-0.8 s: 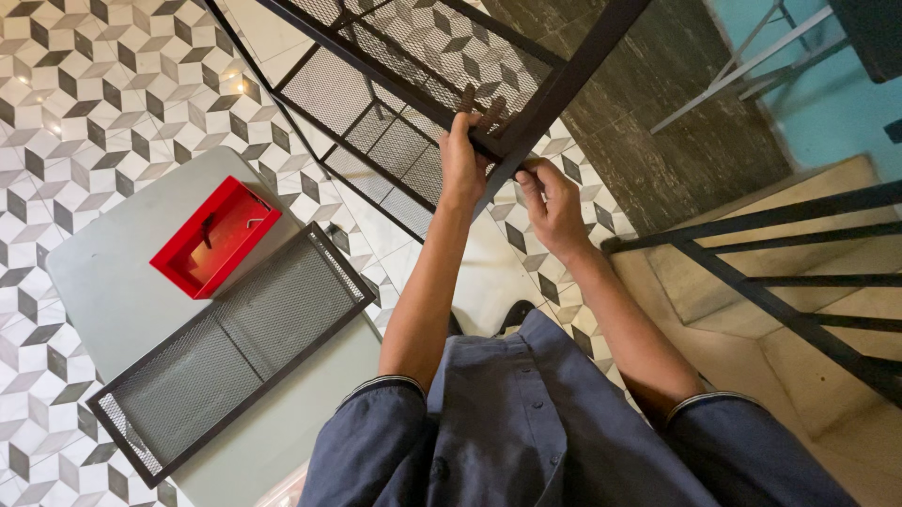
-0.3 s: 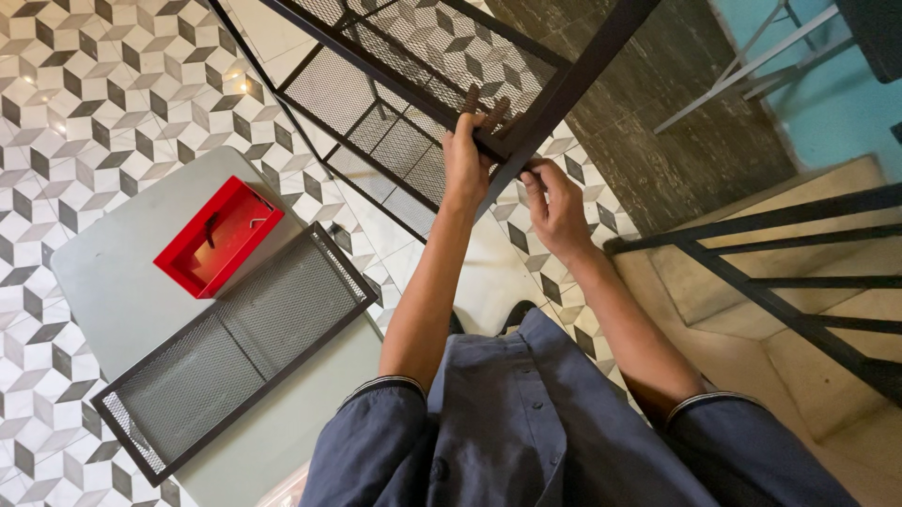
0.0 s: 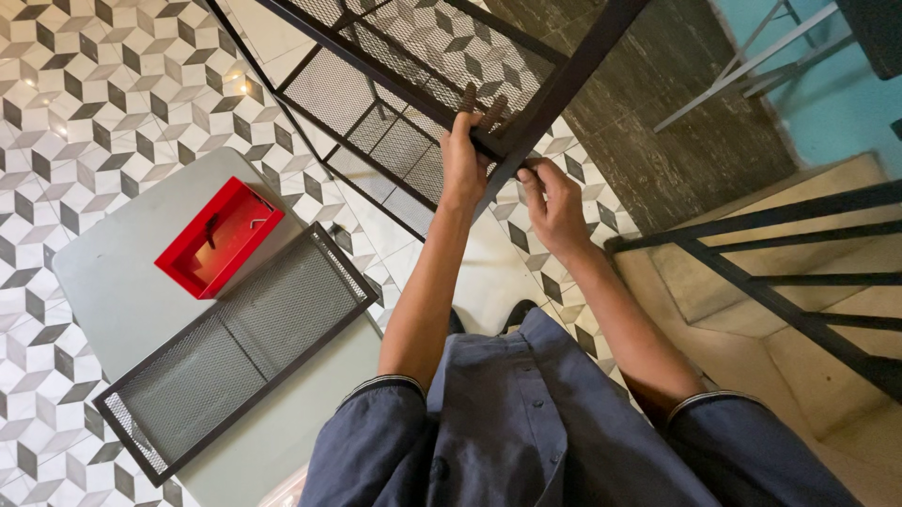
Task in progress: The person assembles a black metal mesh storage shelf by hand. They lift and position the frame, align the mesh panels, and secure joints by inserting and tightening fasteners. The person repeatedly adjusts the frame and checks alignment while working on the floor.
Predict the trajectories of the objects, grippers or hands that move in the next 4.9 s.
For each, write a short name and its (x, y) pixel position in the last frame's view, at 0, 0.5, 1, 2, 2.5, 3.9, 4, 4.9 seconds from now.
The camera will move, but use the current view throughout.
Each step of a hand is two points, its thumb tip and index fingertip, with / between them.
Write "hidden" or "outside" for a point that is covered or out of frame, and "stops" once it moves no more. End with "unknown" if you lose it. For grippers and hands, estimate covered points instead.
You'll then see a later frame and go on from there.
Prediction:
right hand: (522, 170)/(521, 173) (529, 168)/(520, 172) (529, 168)/(519, 183) (533, 171)/(524, 185) (536, 164)/(524, 184) (539, 160)/(530, 191) (537, 163)/(528, 190) (528, 163)/(519, 166)

